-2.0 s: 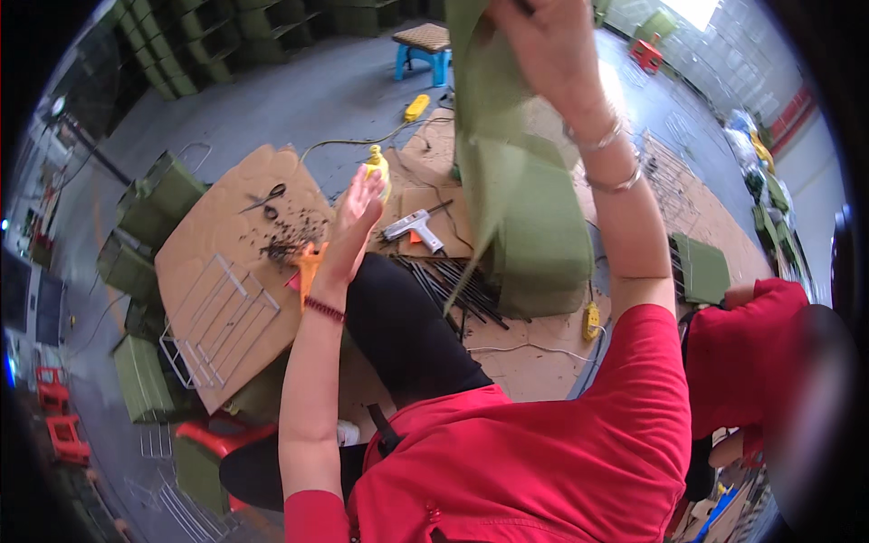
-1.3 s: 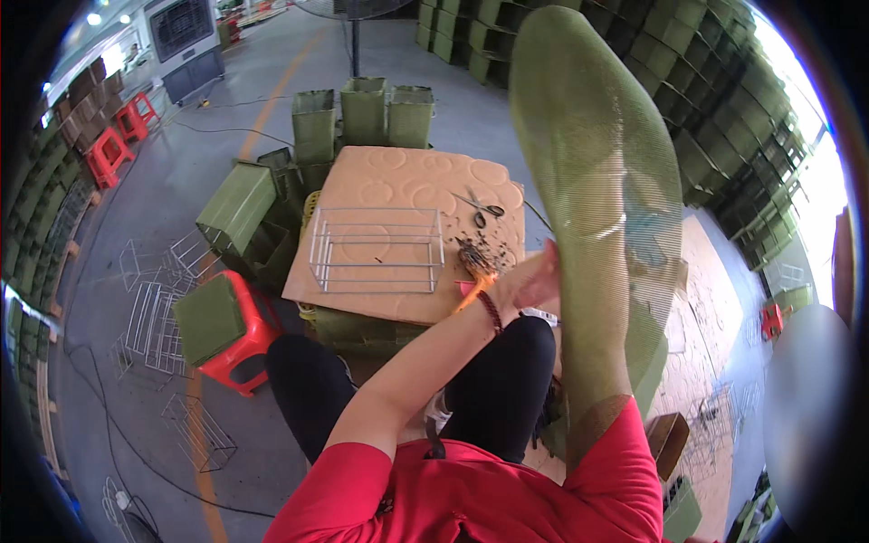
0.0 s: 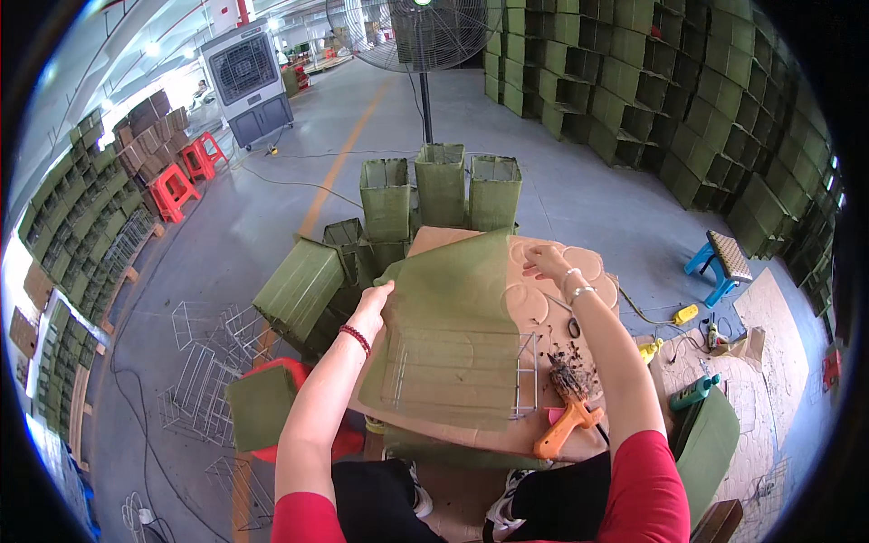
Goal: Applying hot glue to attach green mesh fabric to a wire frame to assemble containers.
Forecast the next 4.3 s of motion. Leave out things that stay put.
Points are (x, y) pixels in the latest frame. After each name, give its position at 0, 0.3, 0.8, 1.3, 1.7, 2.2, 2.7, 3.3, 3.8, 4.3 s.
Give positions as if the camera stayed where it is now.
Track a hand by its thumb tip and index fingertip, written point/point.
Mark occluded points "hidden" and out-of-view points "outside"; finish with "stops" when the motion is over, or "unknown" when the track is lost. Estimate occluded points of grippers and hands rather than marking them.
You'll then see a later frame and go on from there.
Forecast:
green mesh fabric sheet: (445, 326) (444, 328) (446, 336) (458, 332) (454, 326) (461, 318) (466, 322) (461, 333) (477, 335) (468, 334)
left hand: (392, 280)/(395, 285) (383, 308)/(386, 314) (386, 345)/(384, 333) (388, 345)/(384, 331) (381, 335)/(377, 324) (385, 335)/(376, 319) (390, 317)/(374, 303) (390, 330)/(375, 311) (397, 322)/(386, 306) (399, 324)/(394, 310)
right hand: (525, 252)/(525, 257) (562, 324)/(556, 325) (534, 380)/(533, 389) (531, 373)/(536, 379) (534, 340)/(532, 348) (519, 322)/(520, 318) (539, 317)/(535, 307) (536, 332)/(532, 329) (538, 341)/(536, 342) (543, 350)/(541, 352)

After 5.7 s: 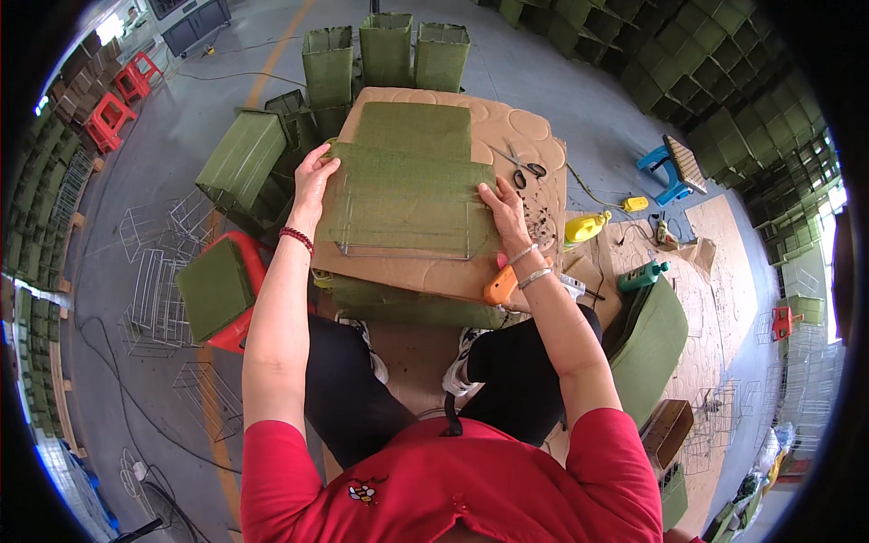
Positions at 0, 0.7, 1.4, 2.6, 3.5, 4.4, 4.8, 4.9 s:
left hand: (337, 160)/(331, 145) (334, 170)/(330, 159) (330, 169)/(324, 159) (331, 174)/(324, 158) (329, 174)/(320, 158) (371, 184)/(366, 156) (385, 207)/(376, 168) (387, 207)/(378, 168)
right hand: (482, 185)/(480, 176) (505, 176)/(490, 186) (488, 193)/(490, 199) (492, 187)/(491, 191) (426, 223)/(442, 177) unknown

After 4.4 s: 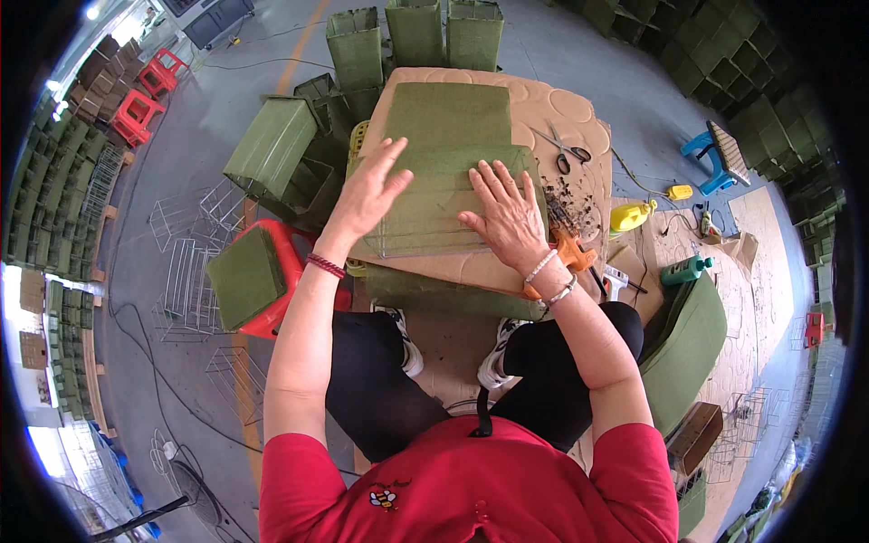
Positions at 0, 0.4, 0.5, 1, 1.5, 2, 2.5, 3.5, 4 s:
green mesh fabric sheet: (443, 166) (452, 165) (460, 164) (461, 164) (462, 163) (438, 164) (445, 162) (441, 154) (430, 151)
orange hot glue gun: (568, 246) (568, 246) (568, 246) (568, 246) (568, 246) (559, 244) (626, 238) (498, 301) (422, 298)
left hand: (402, 170)/(396, 140) (419, 193)/(409, 152) (421, 193)/(411, 152) unknown

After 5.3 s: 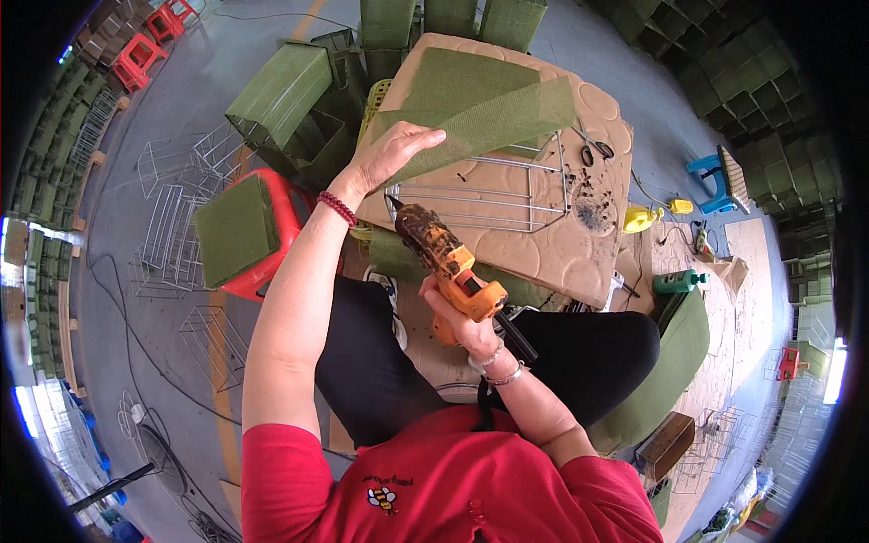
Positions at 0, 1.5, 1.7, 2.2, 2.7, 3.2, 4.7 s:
orange hot glue gun: (449, 262) (459, 263) (456, 263) (462, 263) (460, 264) (470, 264) (484, 271)
right hand: (428, 300)/(423, 288) (436, 300)/(432, 283) (432, 294)/(433, 287) (438, 298)/(438, 287) (437, 297)/(438, 290) (446, 297)/(446, 289) (458, 298)/(460, 293)

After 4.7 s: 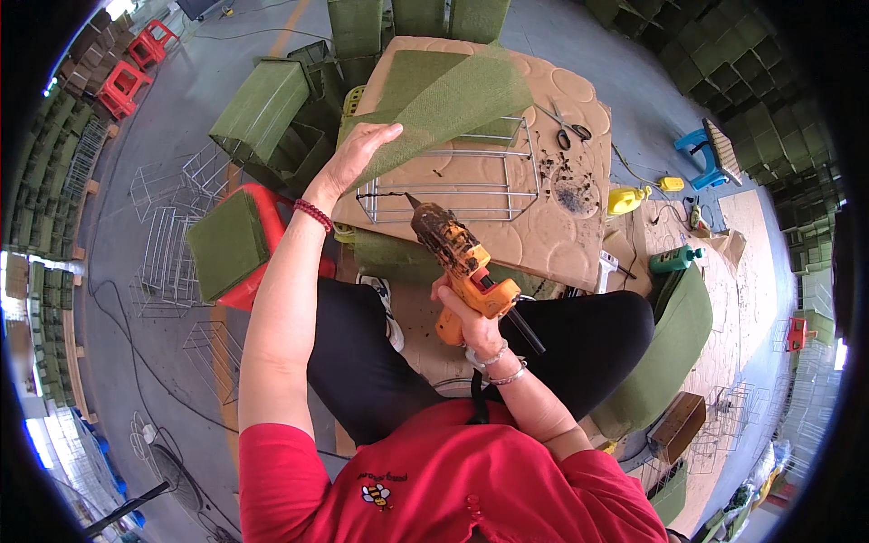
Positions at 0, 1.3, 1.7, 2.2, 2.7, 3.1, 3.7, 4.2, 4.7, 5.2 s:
orange hot glue gun: (463, 262) (473, 263) (472, 262) (475, 263) (466, 262) (481, 264) (492, 265) (498, 266) (503, 267) (510, 266)
right hand: (439, 291)/(442, 285) (447, 292)/(450, 284) (448, 291)/(451, 287) (452, 290)/(454, 284) (443, 290)/(446, 285) (454, 290)/(457, 284) (465, 290)/(469, 284) (473, 291)/(477, 286) (478, 291)/(482, 285) (486, 290)/(488, 284)

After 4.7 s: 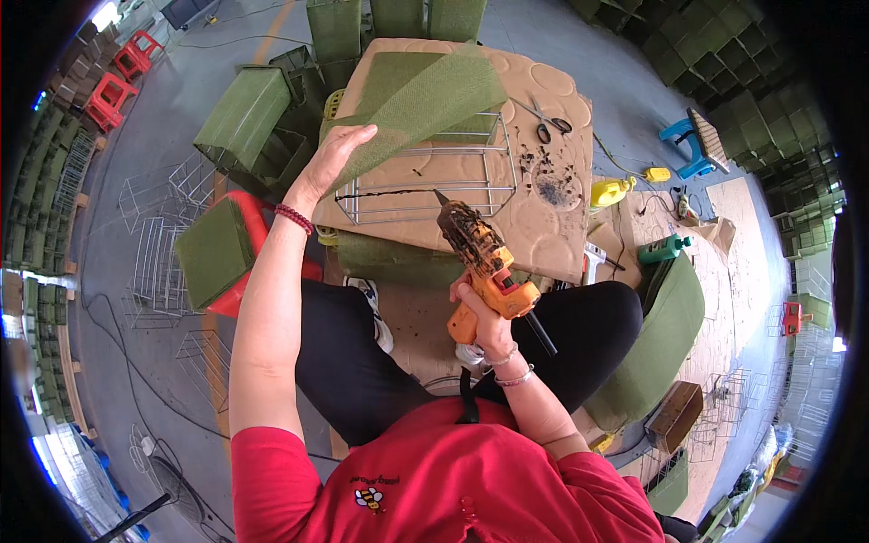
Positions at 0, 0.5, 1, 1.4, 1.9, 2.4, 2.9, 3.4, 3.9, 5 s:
orange hot glue gun: (485, 262) (492, 261) (493, 262) (492, 263) (493, 263) (504, 264) (494, 262) (507, 264) stops
right hand: (461, 287)/(464, 281) (469, 286)/(471, 280) (467, 287)/(470, 280) (468, 287)/(471, 281) (469, 286)/(472, 282) (478, 285)/(479, 283) (471, 286)/(475, 282) (480, 287)/(483, 284) (486, 286)/(488, 283) (487, 286)/(490, 283)

